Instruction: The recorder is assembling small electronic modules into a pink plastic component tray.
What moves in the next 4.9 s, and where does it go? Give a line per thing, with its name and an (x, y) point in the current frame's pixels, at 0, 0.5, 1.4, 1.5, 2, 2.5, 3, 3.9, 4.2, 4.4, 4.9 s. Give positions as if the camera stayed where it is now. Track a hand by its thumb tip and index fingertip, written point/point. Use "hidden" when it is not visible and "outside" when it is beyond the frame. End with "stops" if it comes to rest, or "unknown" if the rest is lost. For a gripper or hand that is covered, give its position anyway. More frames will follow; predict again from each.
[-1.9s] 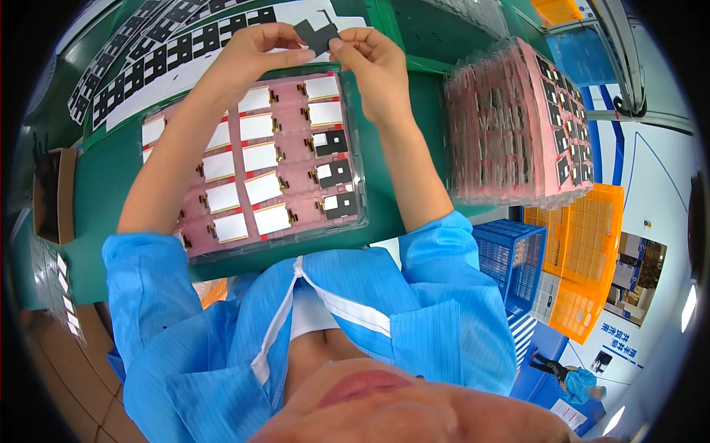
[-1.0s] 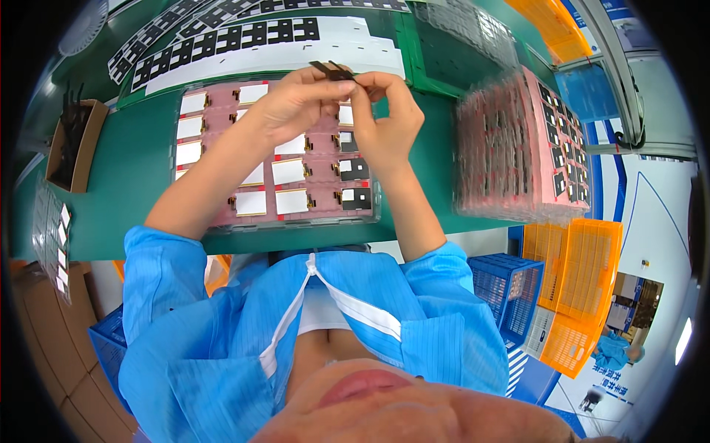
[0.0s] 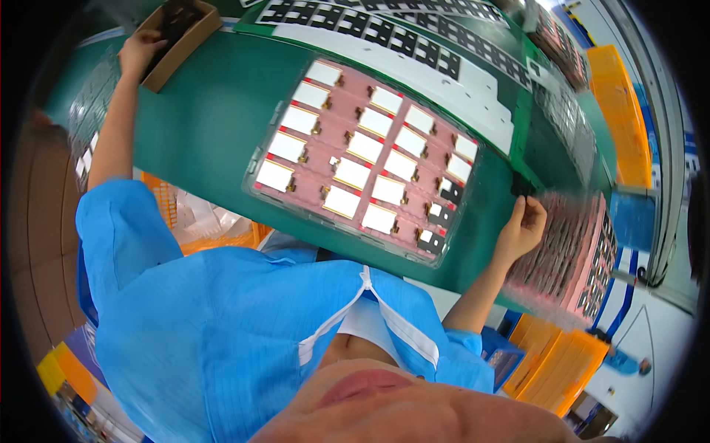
black die-cut adhesive film: (521, 186) (491, 176) (457, 163) stops
left hand: (162, 41)/(157, 35) outside (419, 154)/(432, 137) (420, 155)/(433, 137) (422, 159)/(433, 140) (421, 159)/(429, 141) (425, 159)/(436, 140) (430, 166)/(436, 149) (431, 166)/(440, 148) (431, 153)/(440, 137) (412, 108)/(417, 95)
right hand: (521, 197)/(525, 197) (492, 176)/(501, 170) (459, 157)/(457, 159) (457, 156)/(456, 159) (457, 156)/(455, 158) (456, 158)/(458, 161) (455, 161)/(462, 155) (452, 154)/(453, 149) (497, 129)/(497, 130) (495, 128)/(495, 128) (489, 122)/(495, 124)

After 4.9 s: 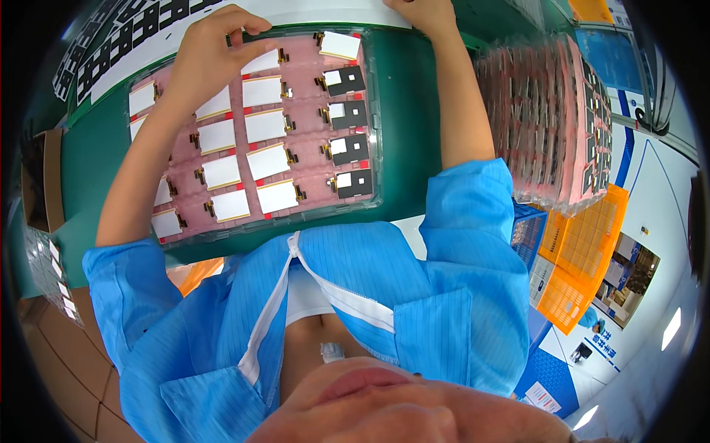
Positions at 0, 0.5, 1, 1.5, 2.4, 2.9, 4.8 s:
left hand: (262, 47)/(262, 29) (254, 48)/(254, 31) (252, 47)/(250, 32) (245, 47)/(242, 33) outside outside (306, 62)/(301, 39)
right hand: (385, 2)/(395, 1) outside outside outside outside outside (348, 33)/(348, 36)

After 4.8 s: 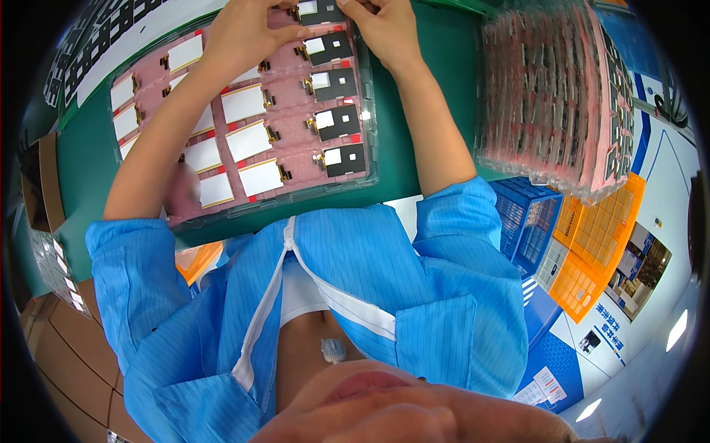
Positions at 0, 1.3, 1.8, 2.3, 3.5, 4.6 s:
black die-cut adhesive film: hidden hidden hidden outside (307, 50) (254, 179)
left hand: (292, 35)/(286, 11) (300, 33)/(288, 10) (303, 29)/(298, 4) outside (167, 52)/(174, 38) (251, 185)/(238, 154)
right hand: (338, 1)/(339, 4) (333, 4)/outside (330, 6)/outside outside (321, 60)/(299, 16) (261, 159)/(267, 151)

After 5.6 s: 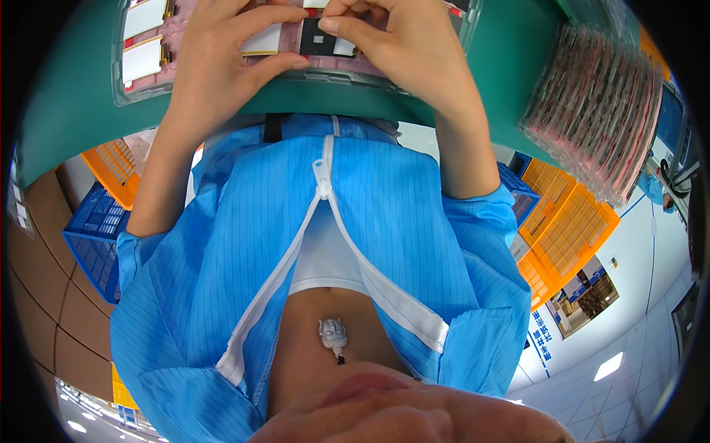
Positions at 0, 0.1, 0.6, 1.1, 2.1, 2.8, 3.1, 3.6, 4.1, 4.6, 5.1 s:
left hand: (293, 67)/(294, 19) (293, 67)/(293, 19) (295, 76)/(259, 29) (297, 55)/(309, 12) unknown
right hand: (327, 23)/(334, 20) (326, 23)/(334, 18) (321, 25)/(333, 23) (333, 26)/(359, 19) unknown

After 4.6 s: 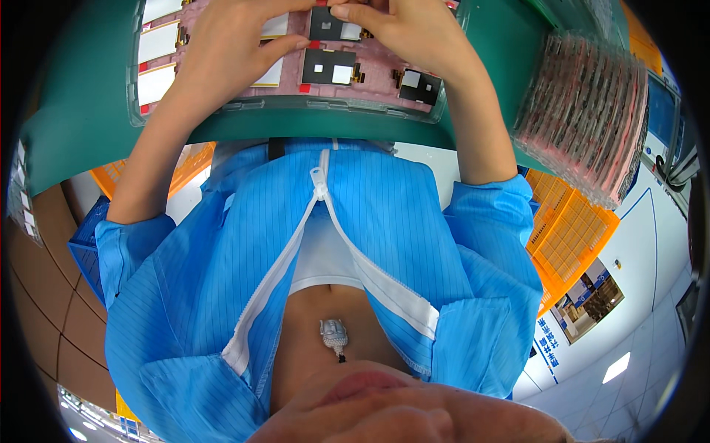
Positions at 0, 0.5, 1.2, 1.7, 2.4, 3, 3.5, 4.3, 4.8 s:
left hand: (300, 37)/(311, 8) (299, 36)/(305, 8) (322, 48)/(321, 8) (310, 19)/outside unknown
right hand: (337, 12)/(339, 10) (334, 12)/(338, 6) (342, 21)/(345, 3) (350, 14)/(352, 4) unknown

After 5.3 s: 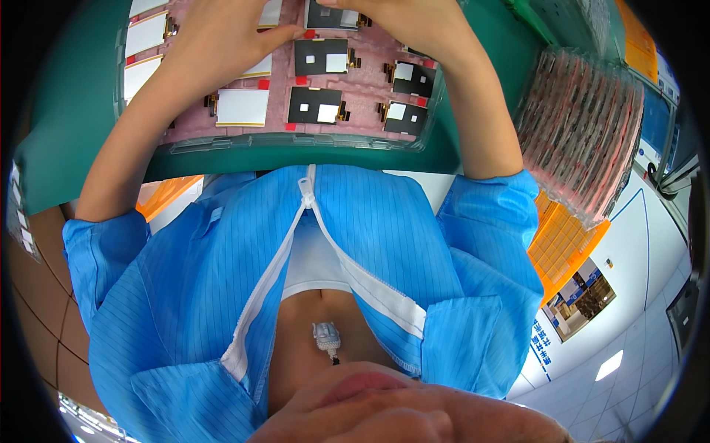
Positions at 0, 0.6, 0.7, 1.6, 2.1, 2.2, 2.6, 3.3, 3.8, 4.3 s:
black die-cut adhesive film: (327, 14) (323, 19) (323, 19) (325, 18) (327, 21) (321, 21) (313, 23) (322, 20) (316, 18) (323, 20)
left hand: (289, 26)/outside (290, 27)/outside (289, 30)/(281, 2) (290, 27)/(282, 2) (284, 38)/(295, 3) (290, 28)/(279, 2) (288, 31)/(283, 2) (284, 36)/(293, 3) (283, 37)/(295, 3) outside
right hand: (323, 1)/outside (317, 5)/(322, 1) (317, 5)/(325, 1) (321, 2)/outside (322, 6)/(327, 1) (317, 6)/(323, 1) (317, 7)/(323, 4) (319, 4)/outside (323, 7)/outside outside

